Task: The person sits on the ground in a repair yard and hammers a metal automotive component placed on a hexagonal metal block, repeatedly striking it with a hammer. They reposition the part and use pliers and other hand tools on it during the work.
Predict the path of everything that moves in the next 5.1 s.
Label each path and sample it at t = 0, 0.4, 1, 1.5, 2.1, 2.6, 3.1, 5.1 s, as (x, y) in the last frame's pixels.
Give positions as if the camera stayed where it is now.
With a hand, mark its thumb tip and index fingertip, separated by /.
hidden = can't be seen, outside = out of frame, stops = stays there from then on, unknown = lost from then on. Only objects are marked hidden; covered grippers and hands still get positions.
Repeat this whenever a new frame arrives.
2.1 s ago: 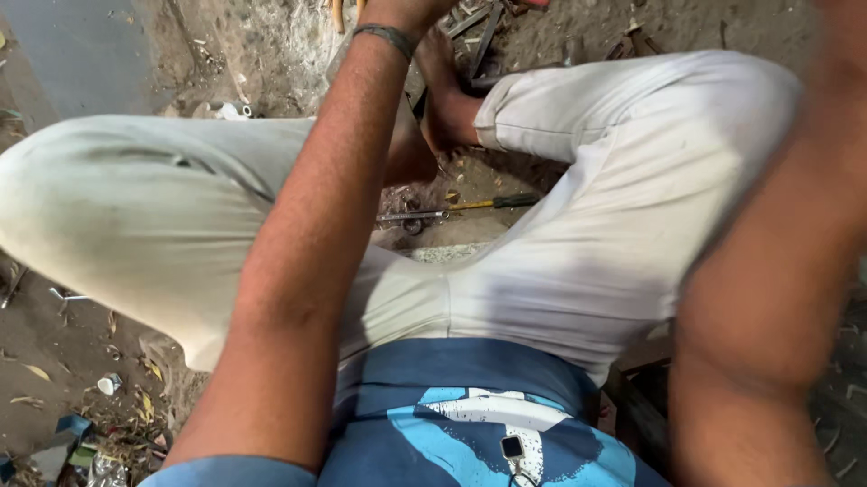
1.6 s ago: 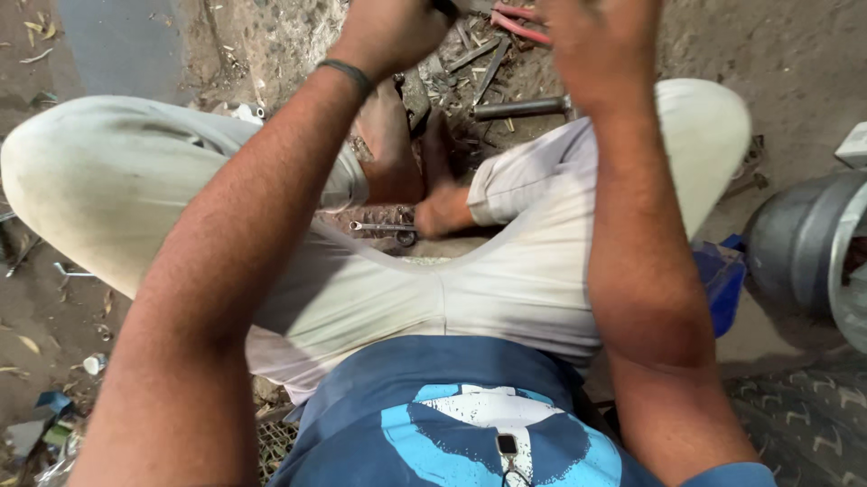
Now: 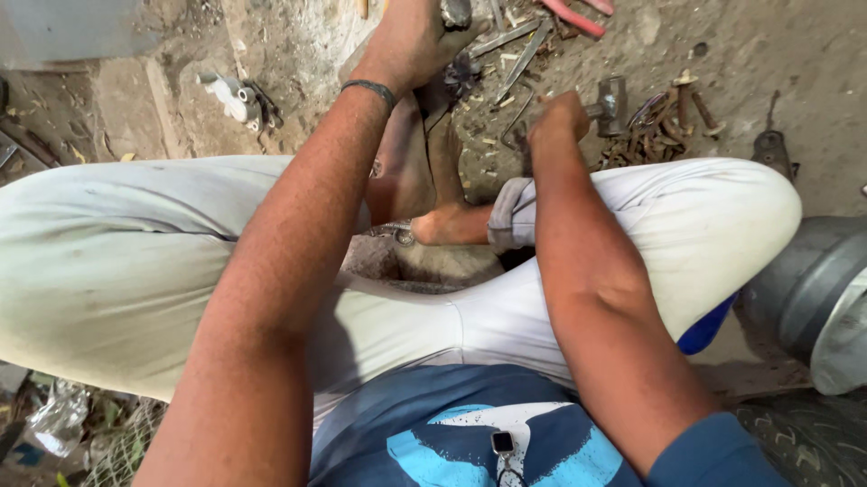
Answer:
steel-handled sledge hammer: (593, 108) (604, 57) (629, 115) (560, 98) (508, 85) (540, 76) (500, 63) (471, 72)
steel punch: (457, 15) (453, 10) (454, 27) (449, 32) (419, 59) (416, 28) outside hidden
left hand: (482, 31)/outside (465, 27)/(459, 8) (461, 66)/(448, 28) (438, 64)/(431, 39) (419, 67)/(425, 51) unknown
right hand: (562, 80)/(558, 93) (579, 48)/(568, 51) (542, 159)/(546, 178) (508, 159)/(524, 173) (470, 155)/(490, 158) (494, 138)/(508, 152) (467, 123)/(482, 140) (442, 128)/(463, 141)

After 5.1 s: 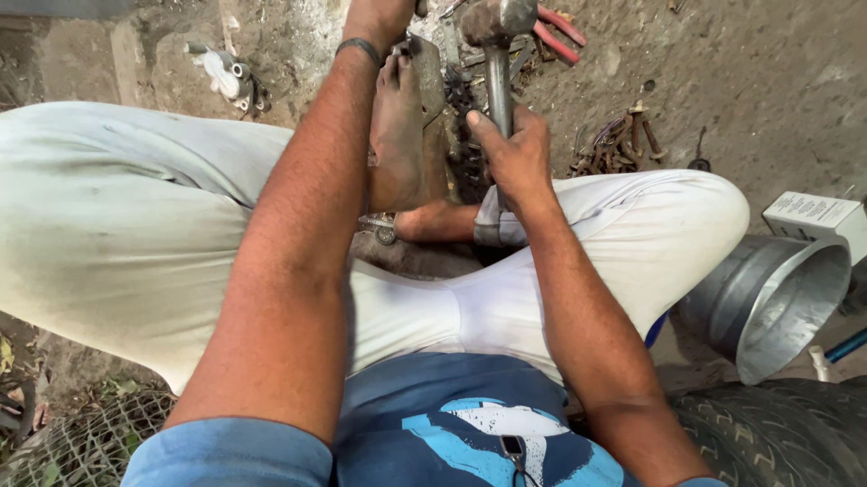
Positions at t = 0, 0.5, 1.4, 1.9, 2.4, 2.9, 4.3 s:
steel-handled sledge hammer: (497, 65) (451, 10) (543, 73) (494, 1) outside (528, 44) (488, 4)
right hand: (470, 111)/(485, 127) (434, 52)/(457, 61) (495, 135)/(509, 144) (463, 73)/(482, 78) (526, 38)/(541, 57) (481, 112)/(498, 127) (474, 84)/(492, 96)

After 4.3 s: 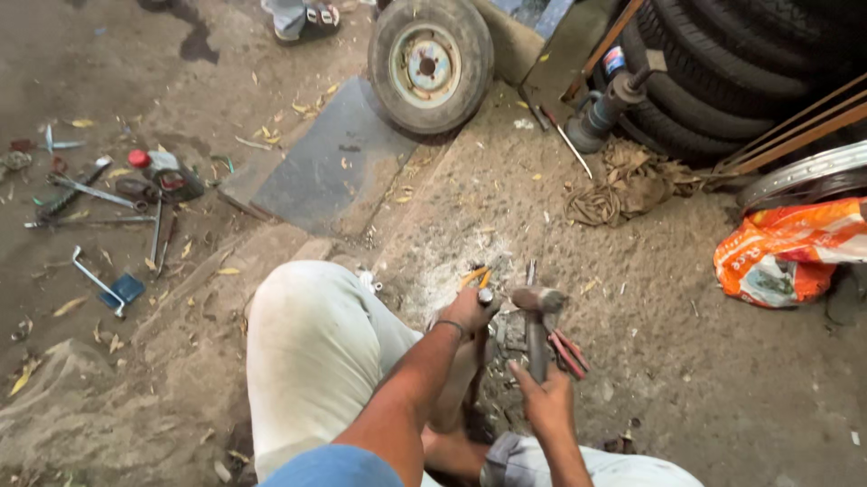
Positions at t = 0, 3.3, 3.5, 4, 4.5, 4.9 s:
steel-handled sledge hammer: (536, 330) (629, 405) (542, 368) (554, 357) (555, 364) (552, 368)
steel punch: (485, 298) hidden (502, 326) (491, 320) (479, 315) (460, 318)
right hand: (516, 369)/(525, 383) (583, 390)/(579, 405) (512, 395)/(517, 405) (524, 379)/(529, 393) stops

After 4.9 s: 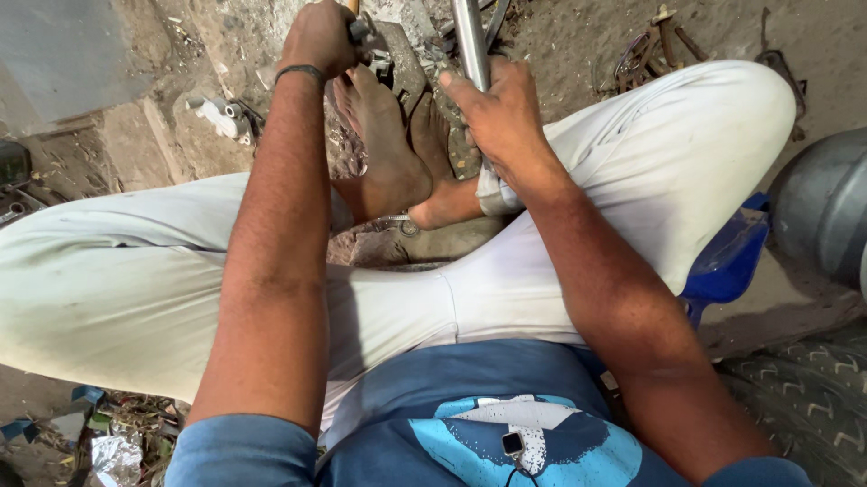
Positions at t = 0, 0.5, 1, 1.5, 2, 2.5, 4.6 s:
steel-handled sledge hammer: (469, 24) (461, 29) (461, 35) (456, 35) (454, 41) (453, 44) (490, 37)
steel punch: (359, 31) (372, 16) (367, 23) (361, 29) (354, 31) hidden hidden
small metal automotive component: (379, 62) (379, 62) (379, 62) (377, 40) (370, 47) (364, 40) hidden
left hand: (360, 53)/(355, 33) (375, 9)/(367, 16) unknown
right hand: (443, 76)/(458, 93) (437, 80)/(454, 89) (437, 81)/(453, 90) (436, 84)/(449, 93) (435, 89)/(446, 96) (433, 88)/(446, 99) (462, 72)/(475, 89)

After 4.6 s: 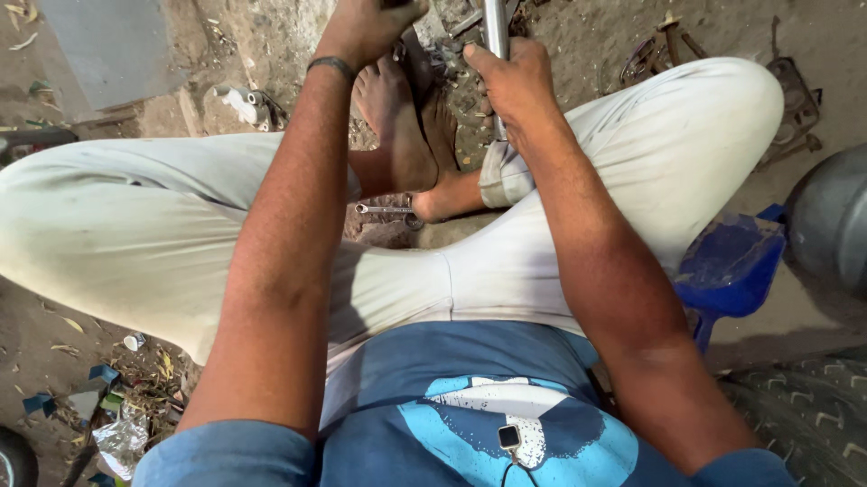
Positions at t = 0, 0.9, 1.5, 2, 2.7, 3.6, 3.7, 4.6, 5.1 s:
steel-handled sledge hammer: (494, 16) (497, 47) outside (423, 16) (451, 10) (468, 20) (474, 9) outside (421, 22)
steel punch: hidden (383, 27) (395, 6) (398, 11) (400, 1) (392, 7) (380, 0) (395, 13) (399, 15)
left hand: (420, 12)/(397, 15) (404, 31)/(384, 9) (405, 18)/(385, 13) (408, 11)/(394, 12) (413, 12)/(390, 15) (405, 8)/(388, 10) (405, 2)/(388, 11) (418, 18)/(398, 18) (405, 24)/(387, 18)
right hand: (467, 49)/(479, 67) (465, 81)/(490, 90) (450, 57)/(471, 68) (440, 94)/(466, 85) (470, 97)/(491, 84) (483, 105)/(510, 94) (483, 98)/(512, 89) (484, 77)/(517, 80) (437, 95)/(465, 85)

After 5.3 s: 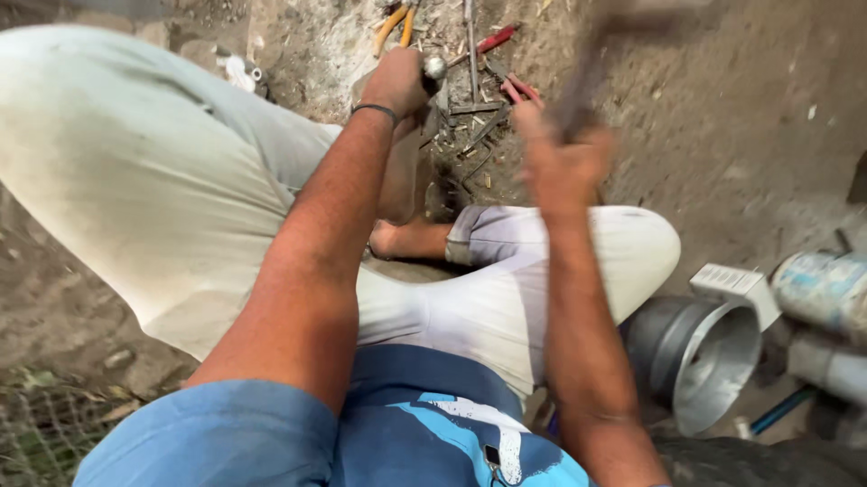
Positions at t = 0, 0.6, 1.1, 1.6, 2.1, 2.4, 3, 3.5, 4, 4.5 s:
steel-handled sledge hammer: (593, 61) (477, 104) (537, 98) (539, 117) (465, 91) (487, 96) (527, 108) (545, 98) stops
steel punch: (432, 70) (423, 62) (426, 54) (420, 74) (430, 76) (443, 70) (431, 62) (410, 51) (422, 61) (423, 101)
left hand: (432, 82)/(426, 76) (439, 75)/(423, 68) (448, 68)/(431, 50) (438, 79)/(420, 46) (434, 79)/(425, 74) (435, 82)/(428, 79) (449, 74)/(432, 71) (439, 58)/(423, 51) (447, 76)/(432, 71) (426, 102)/(433, 91)
right hand: (533, 120)/(545, 130) (465, 174)/(482, 175) (494, 153)/(510, 168) (490, 156)/(507, 169) (459, 157)/(477, 158) (740, 45)/(739, 75) (493, 186)/(506, 197) (494, 165)/(507, 179) (491, 159)/(505, 174) (491, 157)/(507, 173)

